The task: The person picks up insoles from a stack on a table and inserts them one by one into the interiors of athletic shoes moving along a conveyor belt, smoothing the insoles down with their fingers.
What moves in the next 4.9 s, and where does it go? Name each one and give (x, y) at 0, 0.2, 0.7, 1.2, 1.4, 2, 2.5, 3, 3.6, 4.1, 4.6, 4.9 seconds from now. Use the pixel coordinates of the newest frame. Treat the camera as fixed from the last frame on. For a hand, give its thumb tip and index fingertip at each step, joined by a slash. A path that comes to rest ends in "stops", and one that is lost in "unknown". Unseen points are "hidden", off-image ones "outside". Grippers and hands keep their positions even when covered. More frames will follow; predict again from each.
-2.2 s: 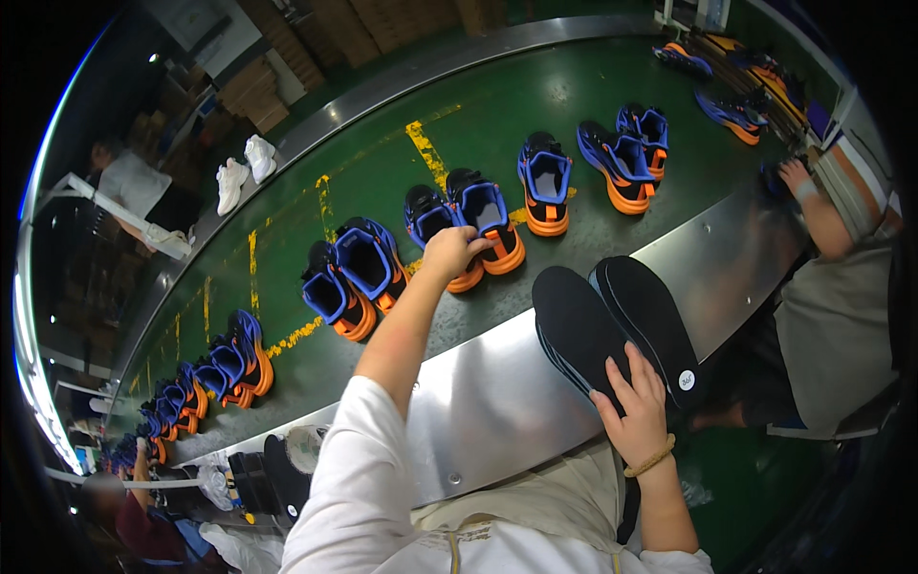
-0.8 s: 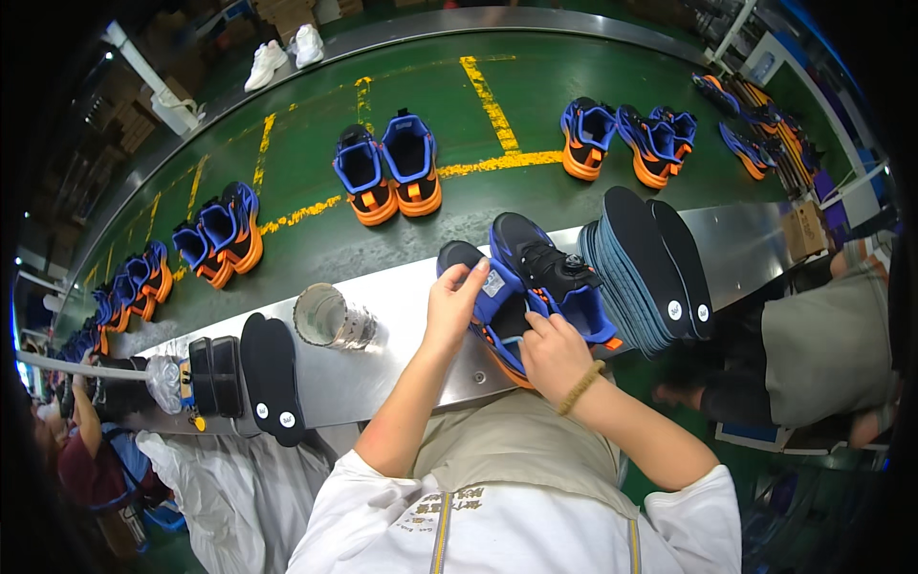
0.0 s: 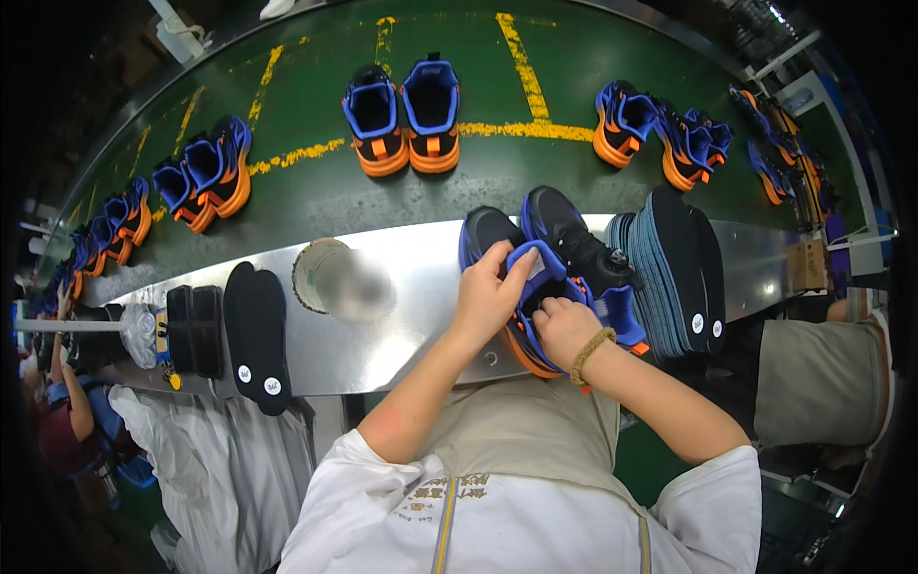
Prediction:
black, blue and orange sneaker: (509, 287) (515, 291) (525, 298) (530, 301) (525, 311) (481, 280) stops
black, blue and orange sneaker: (585, 270) (585, 270) (585, 270) (585, 270) (585, 270) (585, 270) (604, 273) (606, 265) (617, 263) (620, 262) (630, 257) (628, 276)
black insole with blue underside: (542, 304) (541, 305) (544, 313) (548, 323) (548, 323) hidden hidden hidden hidden hidden hidden hidden
black insole with blue underside: (707, 276) (707, 276) hidden hidden hidden (714, 272) (688, 366) (622, 286) (613, 298) (627, 314) (640, 329) (640, 329)
left hand: (529, 256)/(520, 268) (530, 257)/(522, 269) (541, 262)/(529, 273) (544, 279)/(535, 239) (530, 298)/(531, 268) (631, 297)/(641, 238) (614, 219)/(597, 221) (628, 226)/(615, 240) (631, 230)/(615, 248) (636, 237)/(618, 254) (634, 262)/(641, 236) (639, 280)/(641, 248)
right hand: (540, 328)/(544, 327) (542, 335)/(544, 331) (549, 340)/(551, 333) (571, 390)/(575, 363) (575, 416)/(582, 404) (719, 301)/(735, 277) (711, 357)/(707, 361) (630, 308)/(642, 298) (622, 304)/(623, 299) (625, 329)/(624, 319) (650, 349)/(645, 328) (672, 368)/(681, 359)

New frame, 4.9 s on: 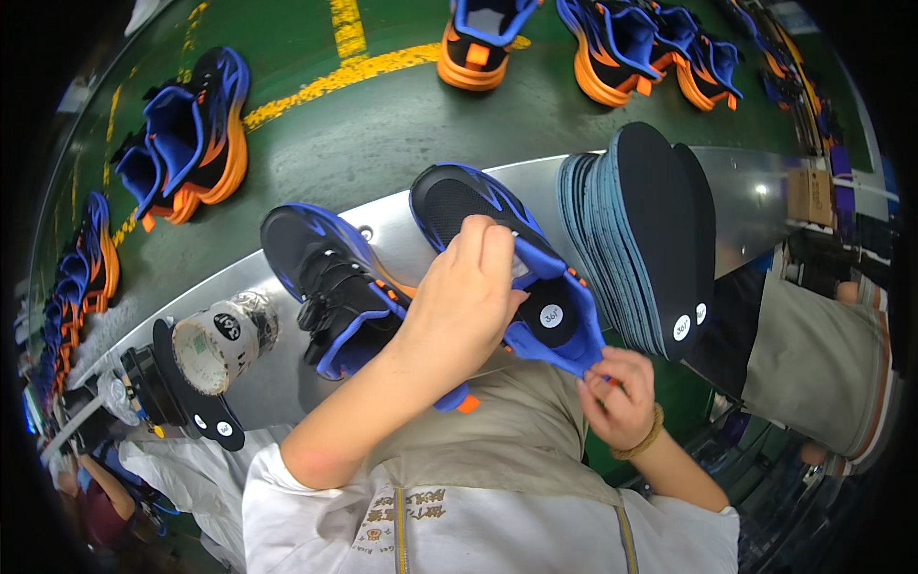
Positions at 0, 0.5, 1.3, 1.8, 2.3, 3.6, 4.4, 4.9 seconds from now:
black, blue and orange sneaker: (509, 268) (518, 262) (525, 278) (536, 261) (544, 227) (353, 24) stops
black, blue and orange sneaker: (483, 39) (483, 39) (483, 39) (483, 39) (483, 39) (483, 39) (542, 65) (545, 283)
black, blue and orange sneaker: (610, 49) (610, 49) (610, 49) (610, 49) (610, 49) (610, 49) (595, 69) (617, 239)
black insole with blue underside: (653, 237) (653, 237) (653, 237) (653, 237) (653, 237) (653, 237) (695, 206) (730, 220)
left hand: (514, 290)/(507, 254) (525, 261)/(528, 242) (539, 313)/(548, 295) (593, 279)/(612, 241) (528, 257)/(504, 178) (381, 142)/(370, 103) (584, 87)/(540, 85) (589, 335)/(590, 314)
right hand: (580, 385)/(588, 382) (574, 386)/(581, 353) (598, 395)/(612, 382) (603, 369)/(617, 360) (550, 333)/(573, 289) (660, 191)/(682, 146) (663, 255)/(684, 227) (704, 247)/(718, 223)

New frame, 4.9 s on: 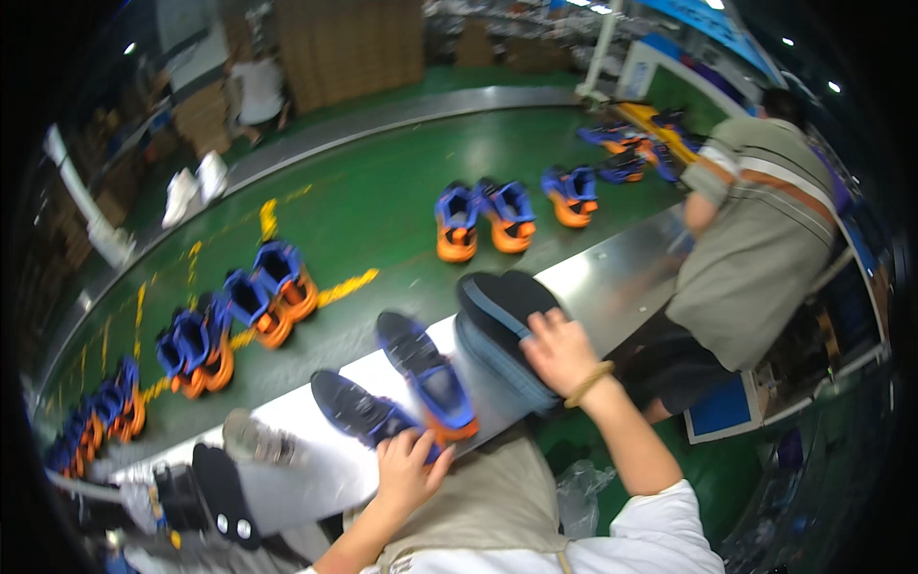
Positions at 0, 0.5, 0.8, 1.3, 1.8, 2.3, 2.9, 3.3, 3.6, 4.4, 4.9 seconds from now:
black, blue and orange sneaker: (370, 413) (383, 421) (374, 416) (375, 416) (379, 417) (378, 417) (383, 417) (392, 426) (385, 429) (397, 425) (397, 425)
black, blue and orange sneaker: (426, 376) (424, 368) (424, 368) (424, 368) (424, 368) (424, 368) (424, 368) (424, 368) (424, 368) (424, 368) (455, 371)
black insole with blue underside: (509, 316) (412, 436) (388, 419) (405, 424) (404, 422) (411, 430) (420, 440) stops
black insole with blue underside: (543, 316) (543, 316) (543, 316) (543, 316) (543, 316) (543, 316) (543, 316) (543, 316) (543, 316) (612, 260) (580, 404)
left hand: (442, 452)/(430, 435) (346, 385)/(345, 382) (350, 382)/(350, 380) (363, 389)/(359, 383) (368, 391)/(368, 387) (366, 390)/(370, 390) (374, 395)/(358, 373) (370, 420)/(354, 403) (360, 409)/(350, 396) (323, 424)/(324, 431) (468, 357)/(441, 317)
right hand: (523, 349)/(528, 324) (458, 458)/(466, 456) (403, 435)/(409, 430) (430, 441)/(437, 435) (425, 439)/(427, 435) (428, 443)/(432, 433) (451, 467)/(446, 448) (475, 484)/(463, 467) (466, 474)/(456, 457) (635, 301)/(635, 290) (582, 395)/(584, 402)

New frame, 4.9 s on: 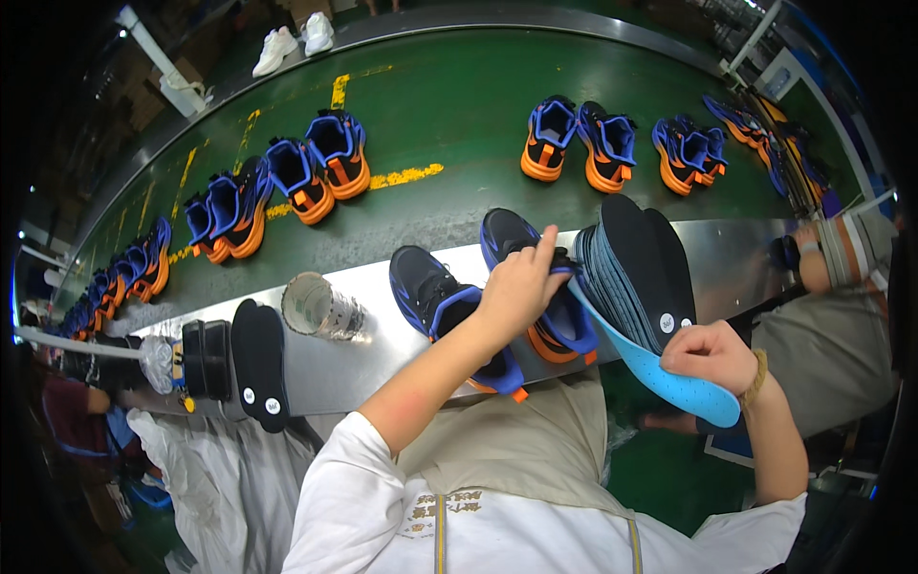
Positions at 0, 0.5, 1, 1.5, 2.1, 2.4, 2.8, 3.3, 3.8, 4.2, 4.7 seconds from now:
black, blue and orange sneaker: (448, 313) (448, 313) (448, 313) (448, 313) (448, 313) (448, 313) (448, 313) (504, 333) (434, 153) (351, 133) (351, 133)
black, blue and orange sneaker: (542, 287) (549, 297) (554, 299) (560, 302) (567, 302) (572, 314) (568, 314) (569, 298) (493, 171) (411, 123) (411, 123)
black insole with blue underside: (657, 366) (562, 309) (569, 312) (571, 314) (599, 322) (599, 322) (599, 322) hidden hidden hidden hidden
left hand: (563, 279)/(550, 230) (559, 256)/(554, 257) (563, 262)/(557, 265) (566, 265)/(554, 262) (578, 282)/(580, 259) (580, 305)/(578, 272) (570, 288)/(568, 274) (520, 207)/(514, 212) (368, 271)/(363, 258) (498, 188)/(511, 155) (588, 163)/(598, 142)
right hand: (665, 359)/(663, 366) (572, 336)/(578, 324) (585, 345)/(588, 339) (576, 342)/(580, 336) (607, 374)/(607, 355) (624, 387)/(630, 375) (625, 370)/(631, 362) (550, 343)/(568, 318) (490, 129)/(494, 121) (810, 287)/(846, 256) (625, 284)/(653, 252)

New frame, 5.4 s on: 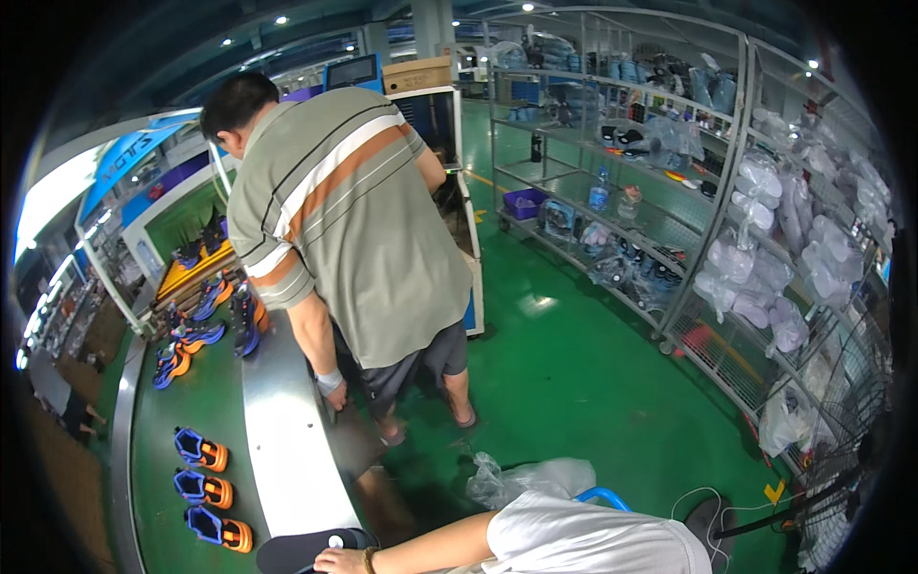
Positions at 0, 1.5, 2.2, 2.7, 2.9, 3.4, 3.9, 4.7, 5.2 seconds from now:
black insole with blue underside: (311, 566) (311, 566) (311, 566) hidden hidden hidden hidden (291, 503) (279, 565)
left hand: outside/(251, 572) outside outside outside outside outside outside outside outside
right hand: outside outside outside outside outside outside outside (316, 511)/(290, 497) (279, 560)/(285, 557)

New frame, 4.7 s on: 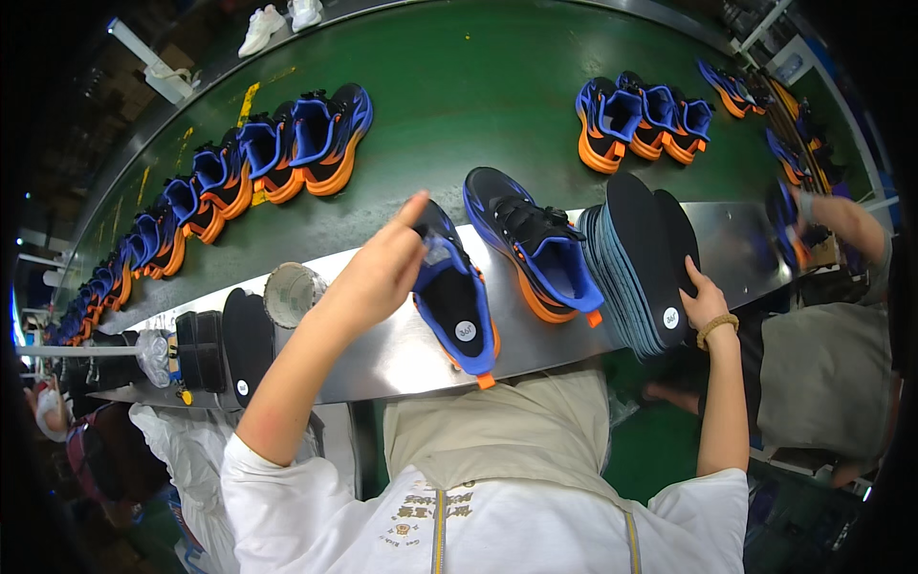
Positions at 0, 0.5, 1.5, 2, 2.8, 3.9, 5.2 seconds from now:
black, blue and orange sneaker: (452, 291) (452, 291) (452, 291) (452, 291) (452, 291) (452, 291) (488, 298)
black, blue and orange sneaker: (532, 244) (535, 247) (558, 264) (559, 265) (570, 266) (568, 260) (577, 279)
black insole with blue underside: (677, 251) (687, 271) (574, 279) (572, 284) (602, 294) hidden hidden
left hand: (418, 256)/(414, 254) (559, 245)/(559, 194) (567, 214)/(557, 208) (573, 219)/(564, 220) (584, 256)/(581, 223) (568, 249)/(571, 233) (349, 257)/(342, 268)
right hand: (675, 287)/(687, 256) (708, 292)/(703, 294) (592, 313)/(596, 309) (579, 310)/(581, 302) (609, 343)/(613, 314) (572, 324)/(573, 289) (544, 328)/(568, 294)

